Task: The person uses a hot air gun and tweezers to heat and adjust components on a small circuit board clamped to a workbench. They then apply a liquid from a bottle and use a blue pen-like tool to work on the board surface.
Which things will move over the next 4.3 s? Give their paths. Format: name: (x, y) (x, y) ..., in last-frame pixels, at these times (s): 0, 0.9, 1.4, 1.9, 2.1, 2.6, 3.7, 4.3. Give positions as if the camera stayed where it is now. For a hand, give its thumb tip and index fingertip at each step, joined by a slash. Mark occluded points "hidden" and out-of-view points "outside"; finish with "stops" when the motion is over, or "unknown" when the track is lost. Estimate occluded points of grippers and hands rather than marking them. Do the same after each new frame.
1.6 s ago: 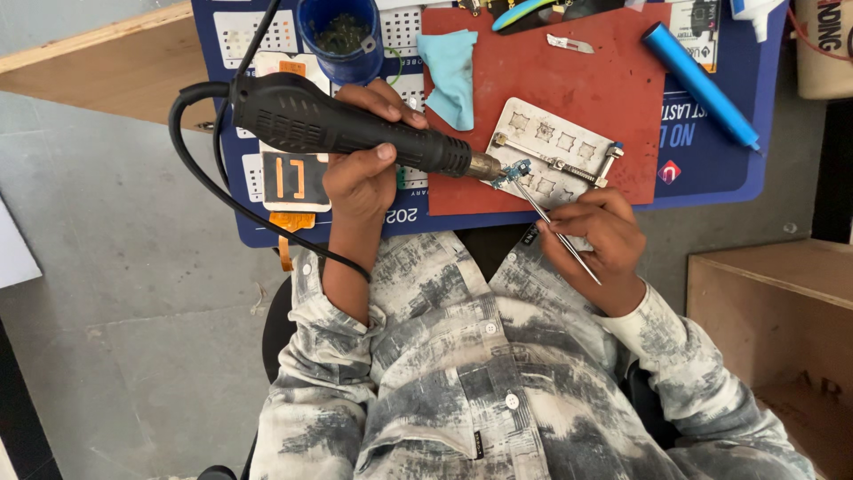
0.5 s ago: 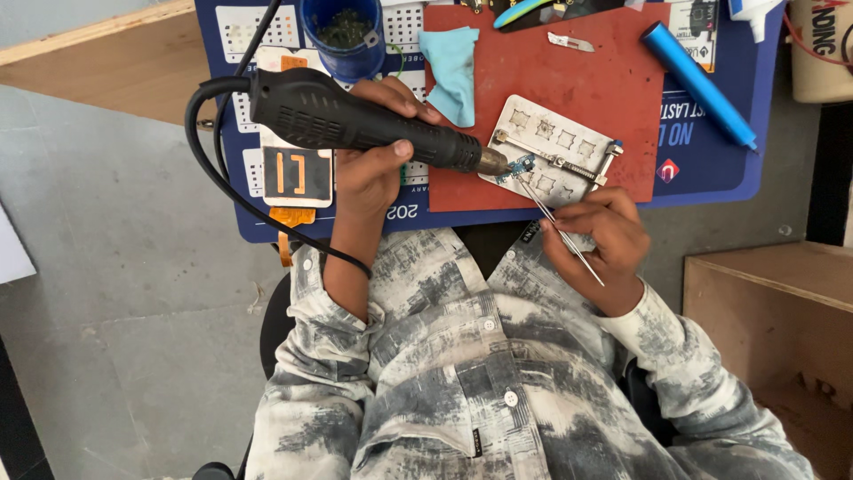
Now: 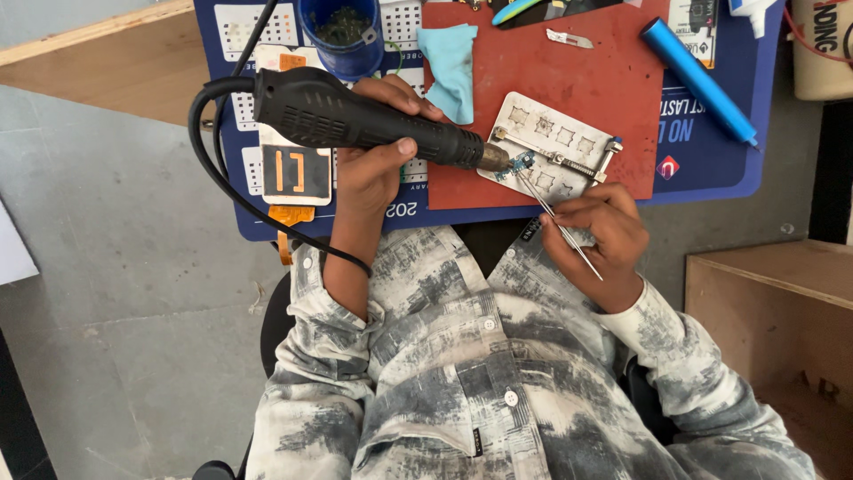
metal tweezers: (560, 227) (564, 224) (596, 197) (603, 199) (586, 226) (563, 225) (566, 221) (568, 220)
right hand: (544, 214)/(564, 222) (545, 212)/(566, 222) (580, 181)/(601, 197) (587, 182)/(608, 195) (569, 211)/(588, 221) (547, 214)/(568, 224) (551, 211)/(571, 218) (551, 208)/(570, 218)

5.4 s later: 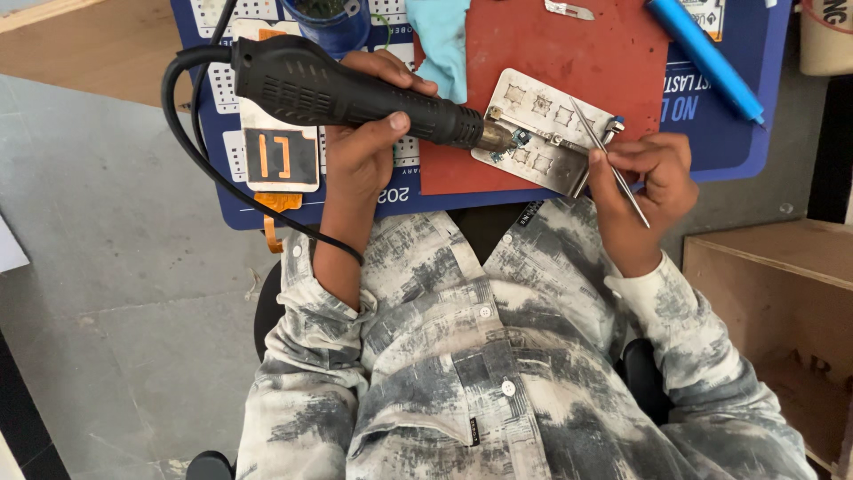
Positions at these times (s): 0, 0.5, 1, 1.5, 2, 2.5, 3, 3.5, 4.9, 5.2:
metal tweezers: (610, 163) (600, 170) (600, 172) (607, 171) (614, 179) (572, 196) stops
right hand: (595, 149)/(613, 167) (587, 158)/(606, 170) (586, 160)/(606, 170) (593, 164)/(615, 165) (599, 168)/(622, 170) (558, 187)/(579, 193) stops

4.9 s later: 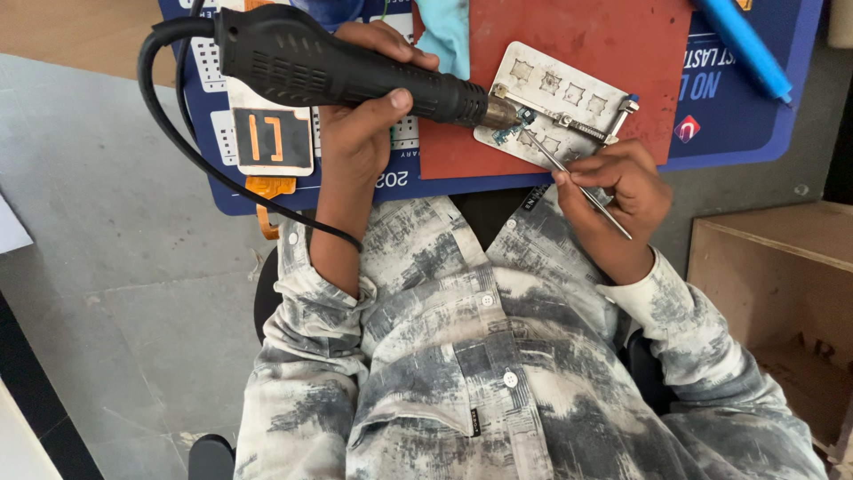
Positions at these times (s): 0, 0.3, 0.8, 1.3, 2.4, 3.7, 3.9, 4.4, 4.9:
black hot air gun: (356, 72) (353, 71) (353, 71) (337, 72) (337, 78) (339, 83) (337, 81) stops
metal tweezers: (577, 183) (579, 184) (582, 185) (552, 204) (559, 195) (563, 194) (566, 195) (572, 189) (609, 193)
left hand: (411, 100)/(399, 57) (410, 97)/(397, 57) (410, 99)/(397, 59) (391, 102)/(381, 60) (394, 109)/(384, 68) stops
right hand: (560, 174)/(580, 181) (563, 173)/(583, 183) (568, 173)/(590, 183) (536, 193)/(557, 200) (544, 187)/(570, 198) (547, 187)/(575, 199) (550, 185)/(578, 199) (554, 183)/(581, 192) (588, 173)/(618, 193)

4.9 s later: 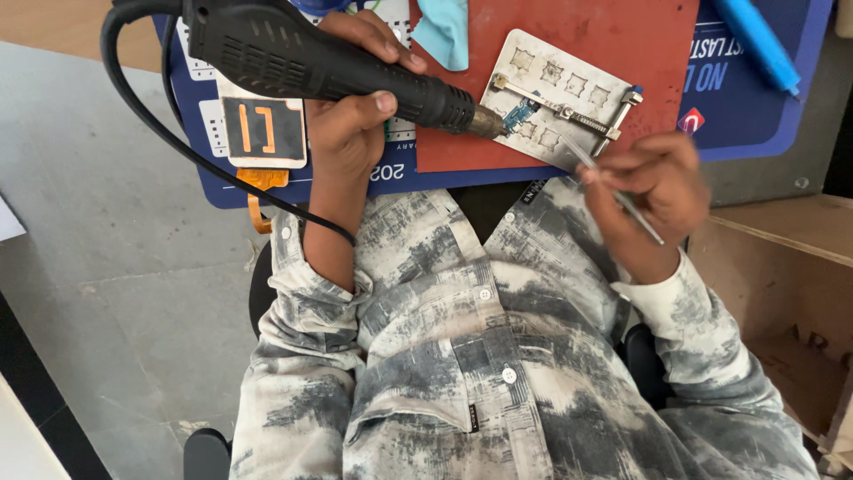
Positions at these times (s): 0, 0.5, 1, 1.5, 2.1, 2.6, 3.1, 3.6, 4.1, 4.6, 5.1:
black hot air gun: (332, 65) (330, 66) (328, 67) (323, 68) (310, 66) (313, 70) (314, 71) (305, 65) (329, 69) stops
metal tweezers: (609, 188) (624, 152) (618, 155) (623, 157) (578, 193) (562, 191) (569, 200) (560, 188) (576, 184) stops
left hand: (391, 103)/(381, 56) (390, 103)/(379, 60) (388, 103)/(378, 60) (379, 105)/(371, 56) (362, 98)/(353, 50) (366, 98)/(357, 52) (366, 98)/(357, 52) (355, 95)/(343, 45) (383, 100)/(372, 53) stops
right hand: (588, 167)/(618, 187) (608, 131)/(633, 159) (600, 137)/(624, 163) (607, 138)/(629, 163) (562, 178)/(582, 189) (546, 181)/(566, 193) (552, 184)/(570, 198) (546, 175)/(559, 178) (559, 172)/(580, 182) (560, 171)/(582, 181) (555, 175)/(577, 186)

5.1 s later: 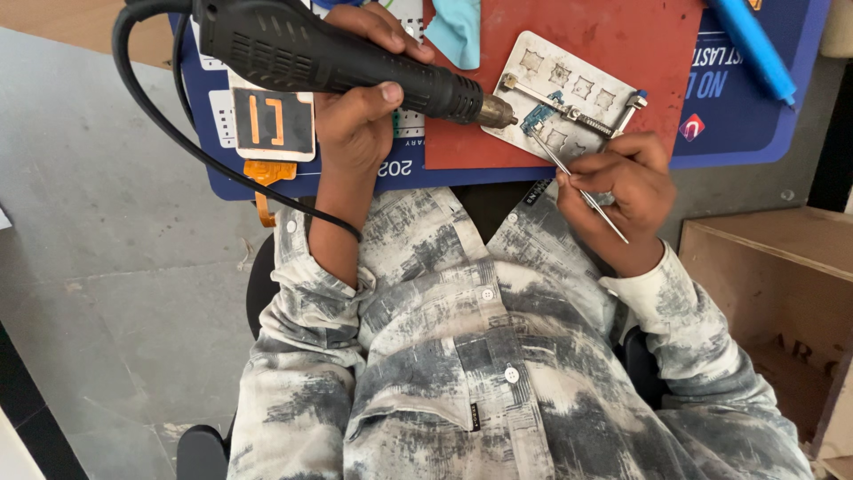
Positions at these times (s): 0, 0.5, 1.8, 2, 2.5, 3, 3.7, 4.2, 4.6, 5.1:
left hand: (398, 94)/(389, 46) (396, 92)/(391, 44) (398, 94)/(392, 46) (402, 93)/(393, 48) (414, 106)/(404, 55) stops

